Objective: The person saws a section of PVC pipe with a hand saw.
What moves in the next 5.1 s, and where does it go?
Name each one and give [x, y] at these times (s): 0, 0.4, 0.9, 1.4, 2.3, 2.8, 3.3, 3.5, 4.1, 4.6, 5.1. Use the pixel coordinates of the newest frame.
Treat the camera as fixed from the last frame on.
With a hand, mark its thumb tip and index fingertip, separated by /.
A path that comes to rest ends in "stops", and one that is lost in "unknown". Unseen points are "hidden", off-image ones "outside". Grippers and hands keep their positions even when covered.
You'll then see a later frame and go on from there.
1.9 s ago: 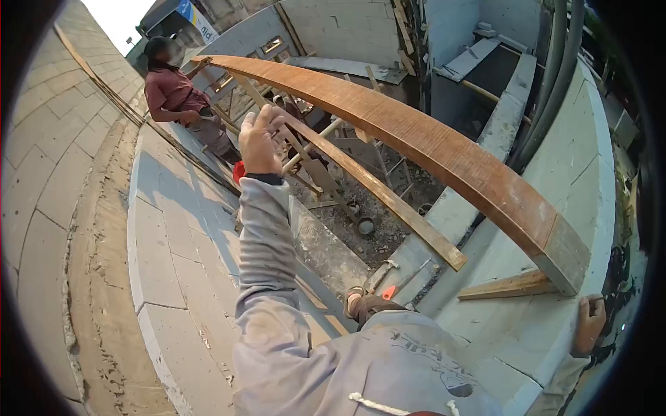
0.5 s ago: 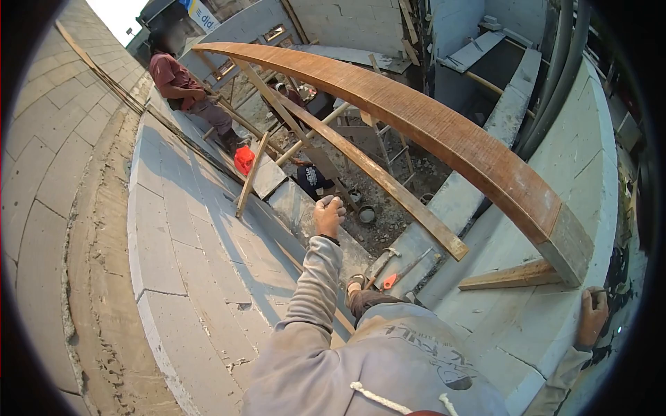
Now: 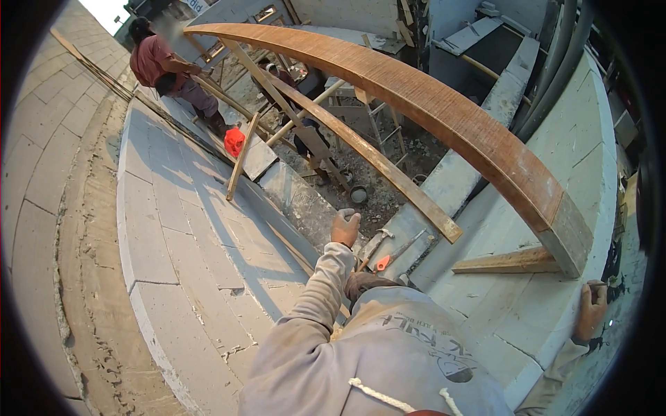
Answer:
claw hammer: [373, 248] [373, 248] [373, 248] [373, 248] [374, 260] [385, 230] [606, 214] hidden hidden [574, 376] [552, 379]
left hand: [359, 214]/[354, 212] [362, 224]/[358, 222] [364, 235]/[361, 233] [349, 244]/[348, 244] [330, 248]/[328, 247] [338, 216]/[336, 210] [345, 175]/[346, 173] [341, 192]/[343, 188] [395, 192]/[400, 190] [580, 284]/[587, 277] [579, 284]/[582, 283]
right hand: [589, 287]/[590, 286] [587, 287]/[589, 286] [585, 298]/[587, 293] [565, 281]/[569, 273] [376, 246]/[385, 249] [380, 220]/[382, 229] [608, 247]/[587, 278] unknown

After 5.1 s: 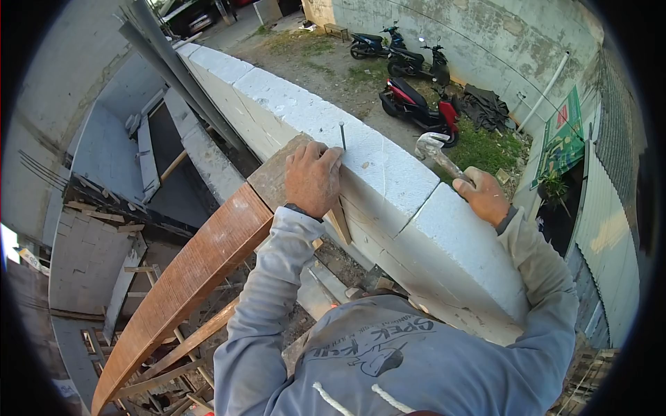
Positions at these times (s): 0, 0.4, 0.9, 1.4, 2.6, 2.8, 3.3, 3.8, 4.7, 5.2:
claw hammer: [448, 165] [443, 168] [436, 161] [395, 140] [396, 137] [397, 136] [400, 132] [392, 138] [393, 150] [392, 151]
thin white string line: hidden hidden [175, 336] [155, 358] [152, 359] [151, 361] [147, 359] [146, 357] [149, 350] [149, 350]
left hand: [336, 164]/[337, 158] [339, 172]/[344, 159] [267, 254]/[260, 245] [199, 294]/[216, 284] [194, 299]/[205, 295] [188, 303]/[199, 298] [170, 316]/[182, 312] [164, 330]/[174, 326] [161, 338]/[170, 334] [160, 343]/[167, 339]
right hand: [455, 184]/[465, 187] [456, 183]/[464, 186] [446, 161]/[445, 172] [419, 141]/[428, 148] [424, 145]/[418, 147] [424, 146]/[418, 146] [443, 150]/[430, 143] [428, 151]/[416, 144] [432, 155]/[426, 147] [428, 159]/[424, 153]

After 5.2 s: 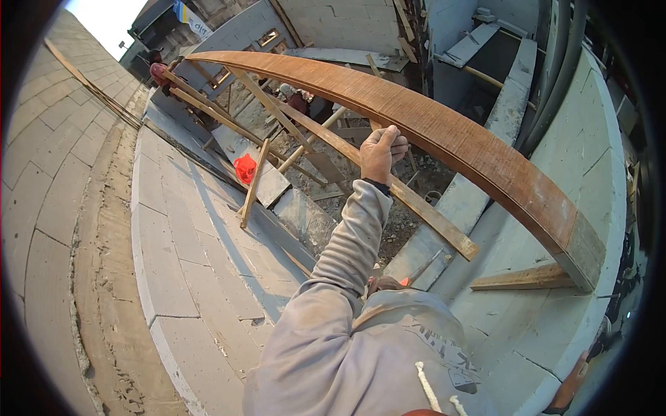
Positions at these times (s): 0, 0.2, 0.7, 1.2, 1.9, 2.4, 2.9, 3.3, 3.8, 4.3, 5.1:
claw hammer: [593, 341] [591, 344] [598, 341] [544, 276] [329, 128] [355, 174] [321, 175] [268, 189] [261, 183] [262, 185] [271, 176]
thin white string line: [373, 110] [379, 112] [369, 108] [227, 67] stops
left hand: [390, 125]/[396, 133] [394, 125]/[401, 134] [400, 123]/[408, 133] [383, 140]/[393, 148] [280, 203]/[287, 203] [225, 242]/[230, 242] [264, 249]/[268, 249] [281, 230]/[282, 231] [267, 219]/[268, 221] [264, 216]/[266, 218] [235, 201]/[238, 204]
right hand: [573, 368]/[576, 363] [573, 369]/[576, 366] [580, 361]/[581, 359] [598, 348]/[598, 349] [323, 135]/[336, 137] [354, 183]/[366, 176] [322, 178]/[330, 174] [267, 189]/[272, 186] [259, 184]/[266, 182] [260, 185]/[268, 184] [270, 176]/[277, 175]

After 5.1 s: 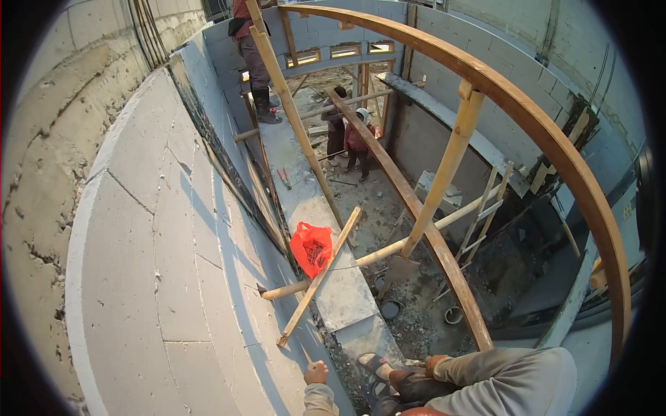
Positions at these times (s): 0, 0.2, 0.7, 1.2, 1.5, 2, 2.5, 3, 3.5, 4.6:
claw hammer: [418, 364] [435, 357] [450, 375] [461, 378] [453, 382] [458, 385] stops
left hand: [320, 362]/[322, 365] [294, 368]/[297, 368] unknown
right hand: [424, 370]/[430, 366] [440, 369]/[445, 363] [455, 384]/[460, 377] [464, 389]/[470, 382] [458, 392]/[464, 383] [462, 394]/[469, 386] stops

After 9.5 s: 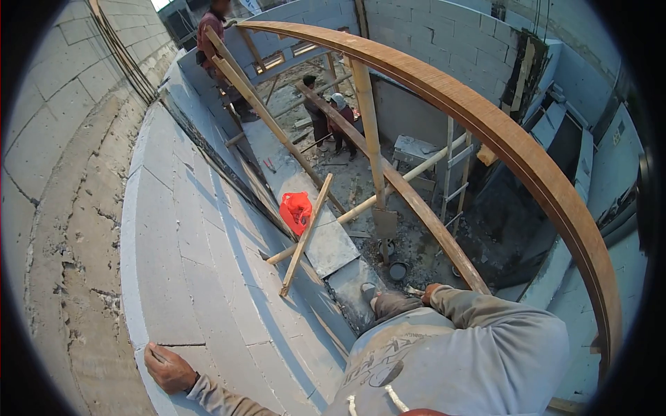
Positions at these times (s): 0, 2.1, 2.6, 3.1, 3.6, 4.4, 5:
claw hammer: [417, 292] [368, 253] [366, 246] [402, 242] [367, 142] [352, 39] [352, 42]
left hand: [150, 345]/[148, 347] [233, 227]/[225, 230] [225, 243]/[217, 248] [221, 224]/[210, 229] [340, 84]/[330, 75] [364, 66]/[356, 62] [360, 60]/[353, 58]
right hand: [421, 300]/[428, 298] [368, 259]/[379, 259] [371, 251]/[379, 250] [409, 257]/[412, 259] [363, 152]/[369, 162] [347, 46]/[351, 52] [347, 45]/[352, 56]

